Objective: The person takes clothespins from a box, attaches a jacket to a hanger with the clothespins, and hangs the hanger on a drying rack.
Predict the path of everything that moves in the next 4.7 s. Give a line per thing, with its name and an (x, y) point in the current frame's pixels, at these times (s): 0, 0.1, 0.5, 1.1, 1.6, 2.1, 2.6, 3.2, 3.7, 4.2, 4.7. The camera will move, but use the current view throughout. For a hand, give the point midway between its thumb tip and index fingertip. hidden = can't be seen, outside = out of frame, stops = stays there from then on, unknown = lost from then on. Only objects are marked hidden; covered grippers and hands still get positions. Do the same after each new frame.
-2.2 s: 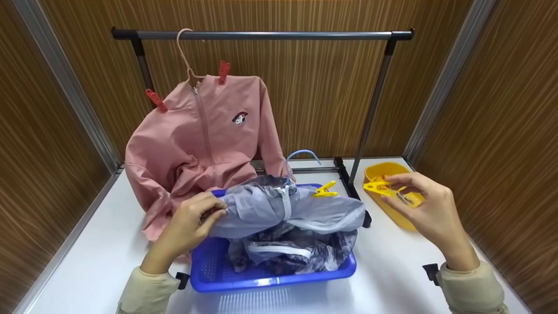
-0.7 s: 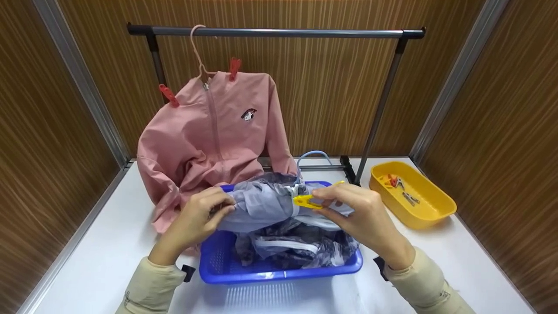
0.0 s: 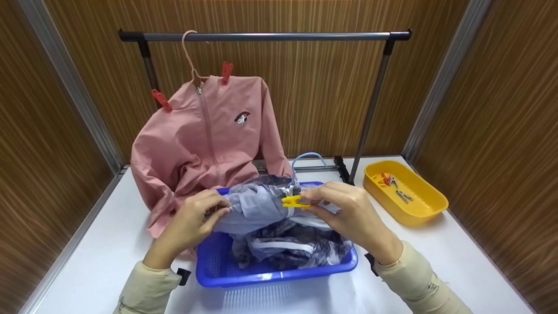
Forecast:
yellow clothespin: (295, 201) (293, 201) (288, 200) (281, 197) (271, 198) (264, 201) (262, 202) (258, 202) (255, 198) stops
yellow clothespin: hidden hidden hidden hidden (340, 187) (335, 195) (334, 197) (332, 195) stops
right hand: (309, 204) (308, 204) (301, 204) (296, 199) (283, 200) (277, 202) (275, 199) (270, 198) (257, 191) (261, 197) (267, 202)

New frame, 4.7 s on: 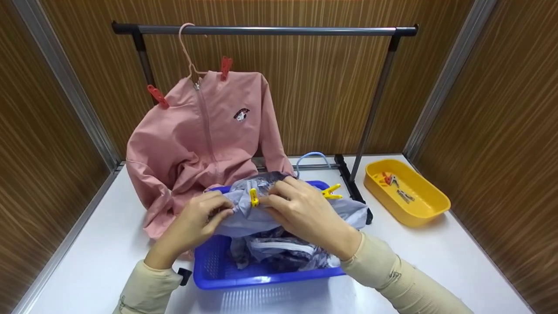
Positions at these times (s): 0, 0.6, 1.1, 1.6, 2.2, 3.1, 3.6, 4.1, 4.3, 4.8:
yellow clothespin: (254, 197) (250, 190) (247, 183) (239, 164) (219, 126) (216, 91) stops
yellow clothespin: (330, 193) (326, 185) (320, 177) (312, 147) (292, 94) (282, 53) (281, 54) (281, 53) (280, 52) (276, 56)
gray and white jacket: (278, 227) (279, 224) (279, 219) (280, 201) (270, 175) (268, 155) (267, 157) (266, 158) stops
light blue hanger: (297, 169) (292, 163) (286, 155) (274, 128) (246, 80) (239, 44) stops
left hand: (239, 210) (235, 204) (232, 200) (226, 183) (211, 151) (211, 117) stops
right hand: (266, 203) (278, 207) (289, 209) (298, 214) (300, 208) (305, 204) (304, 210) (306, 216) stops

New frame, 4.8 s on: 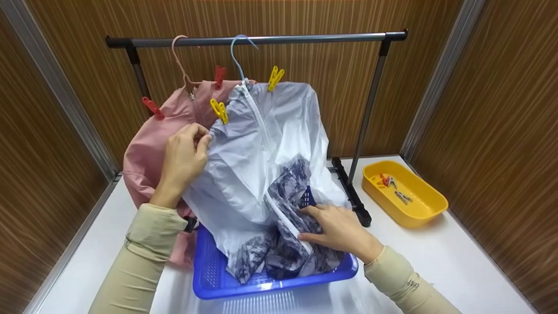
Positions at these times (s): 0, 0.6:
yellow clothespin: (219, 111) (218, 99)
yellow clothespin: (276, 78) (270, 67)
light blue hanger: (240, 70) (234, 60)

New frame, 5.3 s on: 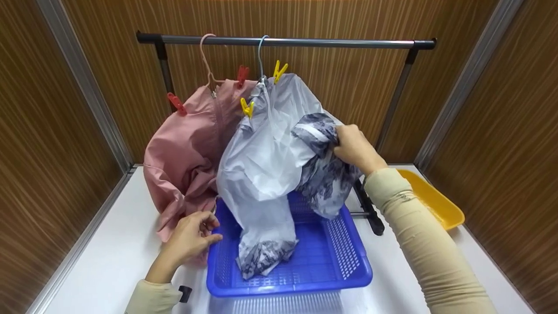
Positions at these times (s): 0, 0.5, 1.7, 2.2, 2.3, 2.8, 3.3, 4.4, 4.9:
right hand: (344, 144) (321, 161) (334, 195) (336, 164) (336, 156) (321, 171) (302, 210) (282, 272) (287, 265)

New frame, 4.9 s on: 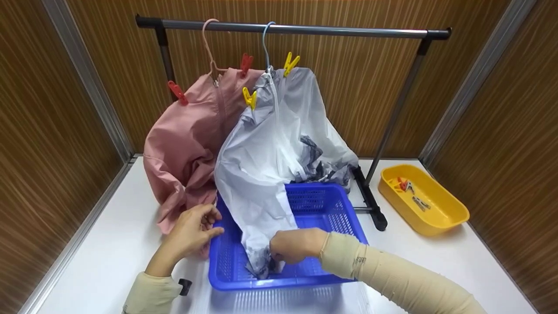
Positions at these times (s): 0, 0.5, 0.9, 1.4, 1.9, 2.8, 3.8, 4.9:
gray and white jacket: (277, 154) (278, 152) (281, 143) (286, 140) stops
blue plastic basket: (289, 235) (289, 235) (289, 235) (289, 235) (289, 235) (289, 235) (289, 235) (307, 237)
left hand: (226, 224) (226, 223) (226, 224) (226, 223) (226, 223) (227, 224) (226, 224) (239, 228)
right hand: (288, 258) (287, 225) (294, 166) (319, 152) (329, 171) (334, 166) (332, 172) (376, 229)

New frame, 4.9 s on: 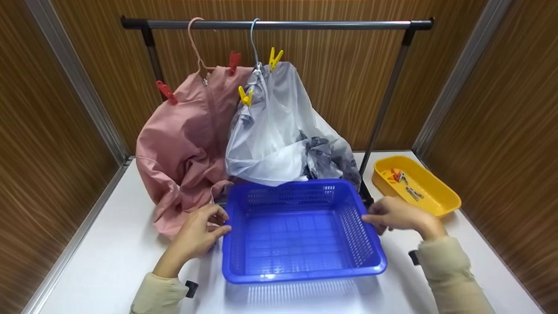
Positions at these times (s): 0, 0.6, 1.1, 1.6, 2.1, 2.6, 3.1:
blue plastic basket: (301, 230) (318, 227) (326, 227) stops
left hand: (234, 223) (247, 229) (253, 234) (267, 192) (250, 178) (238, 179) (262, 170)
right hand: (368, 219) (387, 215) (390, 221) (387, 223) (385, 225) stops

